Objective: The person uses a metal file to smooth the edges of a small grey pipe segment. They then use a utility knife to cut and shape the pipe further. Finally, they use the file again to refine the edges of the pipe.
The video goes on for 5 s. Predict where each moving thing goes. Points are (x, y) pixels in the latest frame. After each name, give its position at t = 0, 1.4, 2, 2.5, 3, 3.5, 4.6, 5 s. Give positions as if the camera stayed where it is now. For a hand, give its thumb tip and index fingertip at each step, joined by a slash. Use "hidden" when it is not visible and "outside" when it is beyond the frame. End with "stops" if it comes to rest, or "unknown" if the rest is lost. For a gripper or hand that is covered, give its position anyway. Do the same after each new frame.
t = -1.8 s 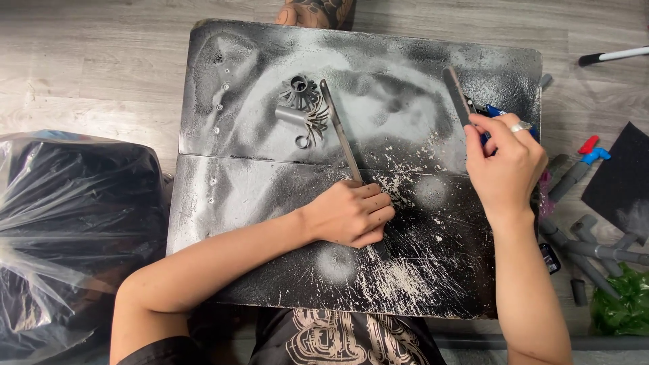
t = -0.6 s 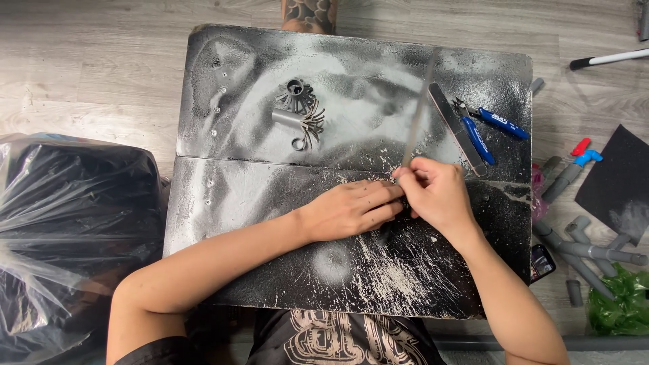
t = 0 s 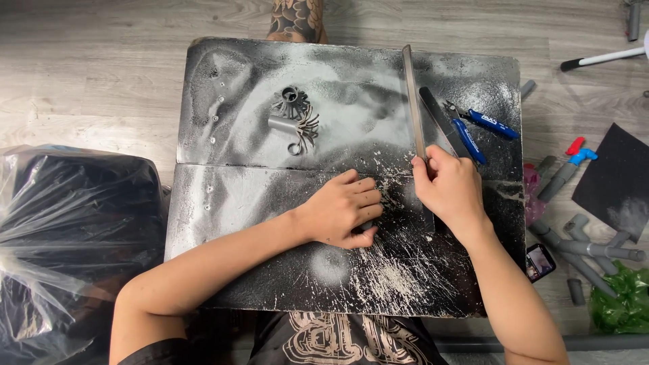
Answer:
long flat metal blade: (418, 132) (407, 118) (412, 109) (408, 108) (392, 113) (394, 111) (377, 117) (381, 112)
short grey pipe segment: hidden (365, 150) (377, 124) (366, 128) (371, 140) (369, 132) (372, 129) (376, 132)
left hand: (378, 226)/(369, 215) (370, 166)/(352, 127) (379, 139)/(372, 112) (375, 135)/(364, 114) (373, 136)/(366, 112) (371, 132)/(375, 106) (370, 132)/(375, 116) (373, 131)/(378, 119)
right hand: (419, 162)/(431, 178) (413, 159)/(406, 165) (419, 157)/(411, 153) (419, 155)/(412, 151) (411, 163)/(401, 161) (412, 163)/(403, 160) (397, 168)/(389, 164) (400, 166)/(391, 163)

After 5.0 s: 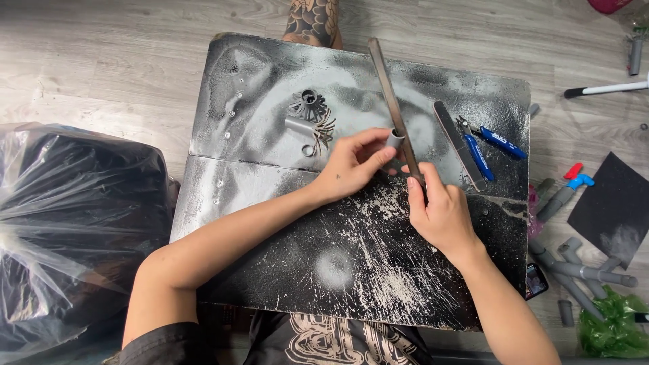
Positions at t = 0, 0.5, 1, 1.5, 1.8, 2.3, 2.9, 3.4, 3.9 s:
long flat metal blade: (400, 125) (388, 135) (397, 128) (394, 134) (389, 137) (400, 128) (400, 130) (390, 141) (401, 132)
short grey pipe segment: (393, 143) (372, 127) (388, 148) (379, 137) (375, 131) (389, 153) (391, 151) (376, 132) (387, 147)
left hand: (391, 142)/(397, 131) (375, 125)/(386, 119) (388, 141)/(393, 135) (381, 130)/(388, 126) (376, 127)/(386, 125) (387, 142)/(393, 142) (391, 143)/(397, 139) (376, 128)/(389, 127) (388, 139)/(396, 131)
right hand: (413, 178)/(404, 175) (405, 184)/(399, 180) (411, 182)/(400, 178) (408, 185)/(399, 182) (405, 185)/(394, 182) (408, 184)/(396, 179) (409, 184)/(398, 180) (401, 195)/(391, 190) (406, 188)/(396, 184)

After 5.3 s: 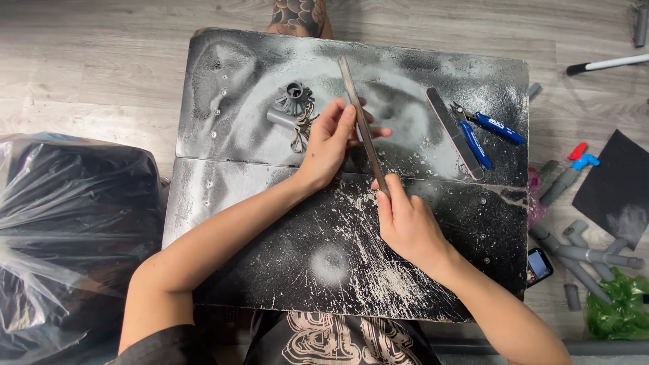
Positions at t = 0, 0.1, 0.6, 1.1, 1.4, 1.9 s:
long flat metal blade: (366, 137) (364, 131) (396, 115) (392, 119) (393, 118) (382, 131)
short grey pipe segment: (360, 124) (367, 128) (374, 119) (372, 119) (373, 122) (368, 123)
left hand: (348, 108)/(368, 112) (350, 110)/(374, 116) (364, 117)/(376, 103) (367, 119)/(379, 101) stops
right hand: (383, 193)/(374, 189) (384, 191)/(374, 187) (399, 182)/(386, 176) (399, 179)/(389, 174) (398, 181)/(385, 176) (395, 184)/(384, 182)

